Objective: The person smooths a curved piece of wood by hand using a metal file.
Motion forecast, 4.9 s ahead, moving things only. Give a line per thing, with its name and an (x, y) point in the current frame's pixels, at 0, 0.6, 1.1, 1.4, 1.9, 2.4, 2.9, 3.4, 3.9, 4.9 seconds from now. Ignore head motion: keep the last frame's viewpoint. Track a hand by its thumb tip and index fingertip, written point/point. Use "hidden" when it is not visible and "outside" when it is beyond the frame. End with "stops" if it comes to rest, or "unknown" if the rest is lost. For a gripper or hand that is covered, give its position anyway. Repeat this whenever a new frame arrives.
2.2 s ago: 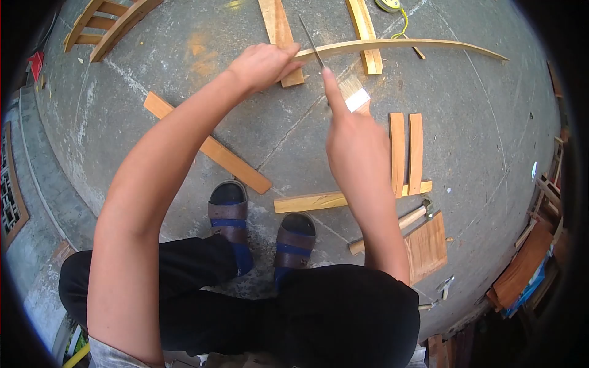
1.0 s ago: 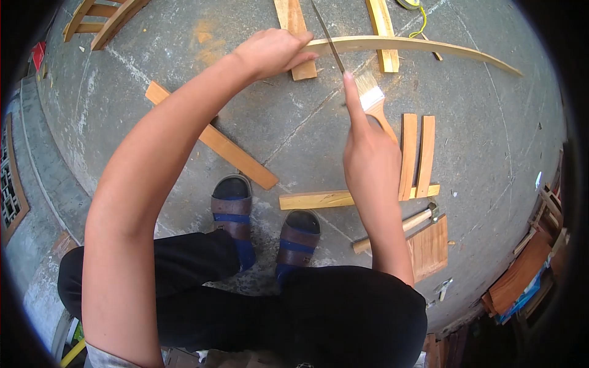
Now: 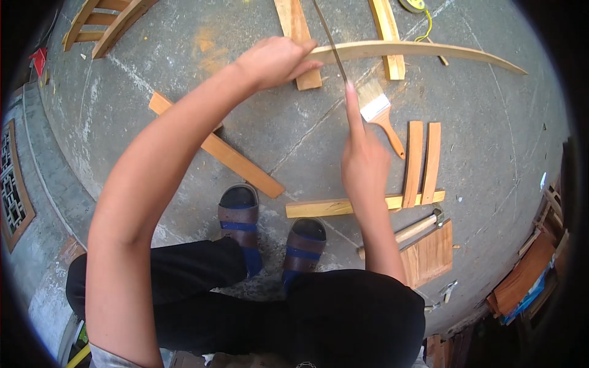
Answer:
metal file with black handle: (344, 77) (336, 55) (349, 91) (348, 90) (343, 73) (354, 103) (340, 64) (345, 89) (348, 99) (333, 47)
right hand: (354, 138)/(350, 86) (346, 109)/(342, 59) (358, 159)/(358, 114) (359, 165)/(358, 114) (358, 135)/(349, 78) (367, 171)/(364, 116) (357, 134)/(351, 79) (351, 160)/(357, 117) (353, 162)/(358, 160) (338, 112)/(346, 114)

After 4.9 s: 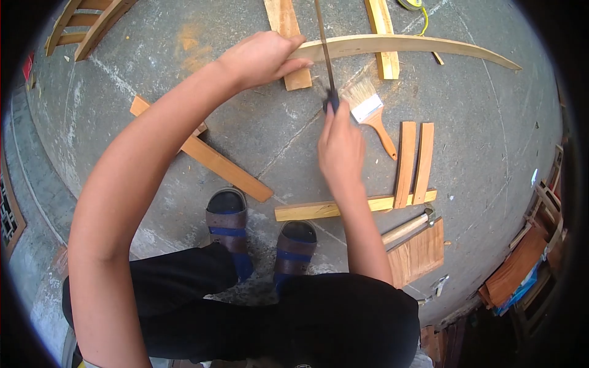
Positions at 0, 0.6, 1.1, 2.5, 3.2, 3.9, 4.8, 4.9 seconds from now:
metal file with black handle: (324, 44) (330, 82) (326, 61) (323, 40) (328, 62) (334, 92) (340, 125) (341, 128)
long curved wooden piece with a slot: (352, 45) (358, 46) (358, 46) (358, 46) (358, 47) (356, 52) (345, 64) (346, 64)
left hand: (310, 64)/(295, 44) (307, 63)/(292, 45) (309, 65)/(294, 47) (310, 67)/(293, 54) (311, 68)/(294, 56) (308, 70)/(292, 58) (295, 20)/outside (296, 24)/outside
right hand: (329, 114)/(337, 115) (332, 137)/(338, 137) (330, 134)/(337, 134) (333, 117)/(341, 107) (333, 133)/(341, 126) (338, 154)/(342, 154) (344, 188)/(352, 157) (347, 192)/(354, 160)

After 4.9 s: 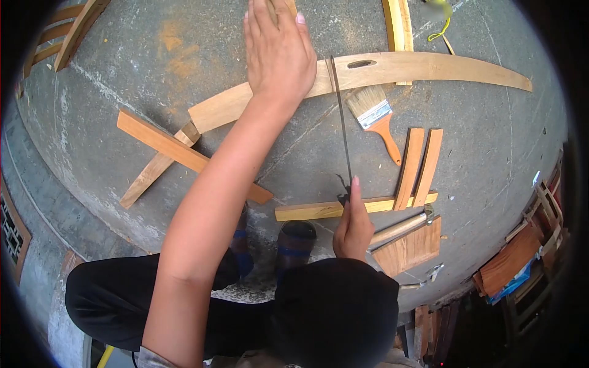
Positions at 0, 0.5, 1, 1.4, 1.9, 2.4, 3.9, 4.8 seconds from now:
metal file with black handle: (345, 138) (338, 107) (334, 88) (337, 110) (323, 43) (332, 86) (329, 61) (338, 117)
right hand: (348, 204)/(357, 177) (350, 189)/(358, 149) (343, 167)/(348, 125) (340, 168)/(346, 133) (332, 128)/(338, 92) (337, 163)/(344, 118) (333, 144)/(339, 94) (338, 181)/(345, 143)

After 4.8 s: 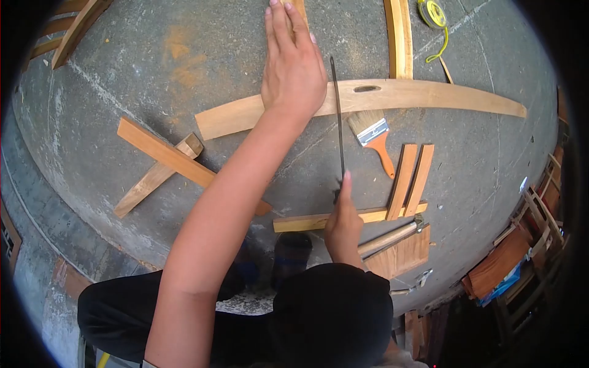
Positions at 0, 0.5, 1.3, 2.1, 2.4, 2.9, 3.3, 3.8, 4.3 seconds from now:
metal file with black handle: (340, 134) (338, 105) (331, 63) (332, 76) (338, 125) (331, 63) (337, 85) (340, 114) (339, 139)
right hand: (337, 195)/(347, 160) (340, 179)/(347, 140) (337, 155)/(343, 109) (334, 150)/(341, 151) (336, 189)/(342, 188) (332, 132)/(339, 133) (334, 149)/(339, 144) (335, 174)/(339, 165) (332, 176)/(339, 171)

